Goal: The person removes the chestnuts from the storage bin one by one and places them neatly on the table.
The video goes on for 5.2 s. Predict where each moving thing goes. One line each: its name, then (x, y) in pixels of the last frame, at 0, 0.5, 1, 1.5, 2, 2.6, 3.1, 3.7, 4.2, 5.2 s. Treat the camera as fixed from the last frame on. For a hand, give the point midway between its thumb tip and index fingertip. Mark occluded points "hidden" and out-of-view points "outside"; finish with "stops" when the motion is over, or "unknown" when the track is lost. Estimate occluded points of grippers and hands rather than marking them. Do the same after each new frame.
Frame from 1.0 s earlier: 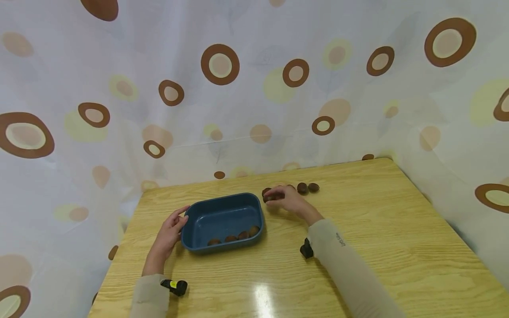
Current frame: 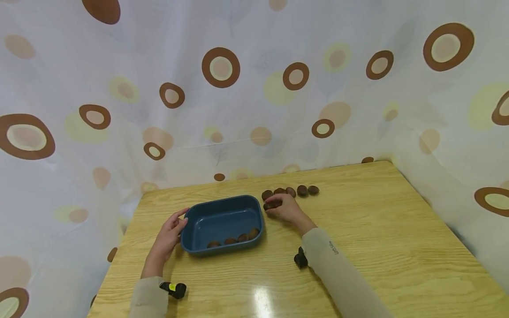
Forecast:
right hand: (272, 204) (271, 205) (271, 205) (271, 203) (272, 202) (272, 202) (274, 203) (275, 198) (261, 191) (217, 224)

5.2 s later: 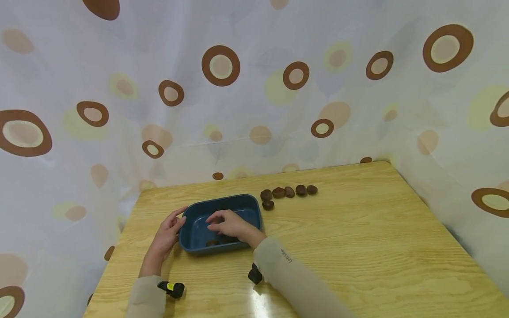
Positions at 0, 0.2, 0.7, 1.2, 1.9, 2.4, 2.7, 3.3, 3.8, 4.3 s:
brown chestnut: (212, 243) (212, 243) (211, 241) (212, 241) (211, 242) (212, 239) (212, 235) (210, 229) (210, 226) (210, 223)
right hand: (215, 223) (214, 227) (214, 238) (218, 240) (218, 241) (218, 239) (217, 236) (215, 228) (215, 226) (215, 223)

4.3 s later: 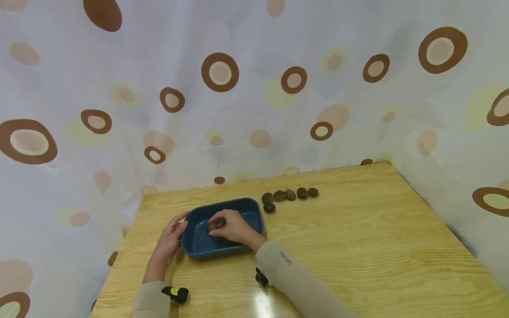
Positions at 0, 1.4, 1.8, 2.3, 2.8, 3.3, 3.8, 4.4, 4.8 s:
brown chestnut: (212, 227) (240, 204) (250, 201) (261, 198) (269, 197) (278, 196) (280, 201) (280, 205) (279, 207)
right hand: (217, 226) (244, 202) (254, 199) (265, 196) (273, 194) (282, 195) (284, 199) (283, 202) (283, 203)

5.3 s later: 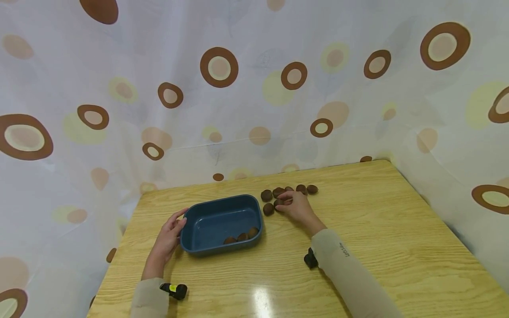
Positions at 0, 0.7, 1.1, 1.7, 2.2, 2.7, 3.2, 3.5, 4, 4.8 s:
right hand: (282, 201) (283, 201) (284, 201) (285, 195) (271, 193) (244, 203) (229, 222) (228, 229) (230, 237) (230, 237)

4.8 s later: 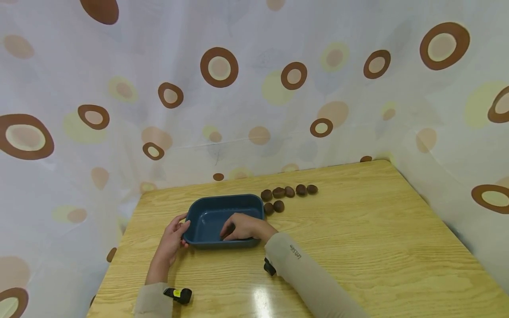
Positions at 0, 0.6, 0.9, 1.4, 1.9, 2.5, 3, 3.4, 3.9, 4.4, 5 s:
brown chestnut: (227, 234) (226, 234) (224, 234) (223, 232) (223, 230) (222, 223) (231, 213) (244, 205) (265, 198) (285, 193) (291, 199)
right hand: (230, 237) (228, 236) (227, 234) (227, 232) (226, 230) (226, 222) (237, 212) (250, 203) (268, 196) (287, 192) (295, 197)

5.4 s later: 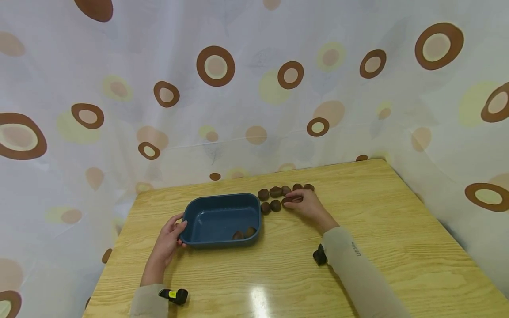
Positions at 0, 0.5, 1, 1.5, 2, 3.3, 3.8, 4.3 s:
right hand: (290, 198) (290, 199) (291, 199) (291, 199) (292, 198) (268, 195) (246, 205) (232, 217)

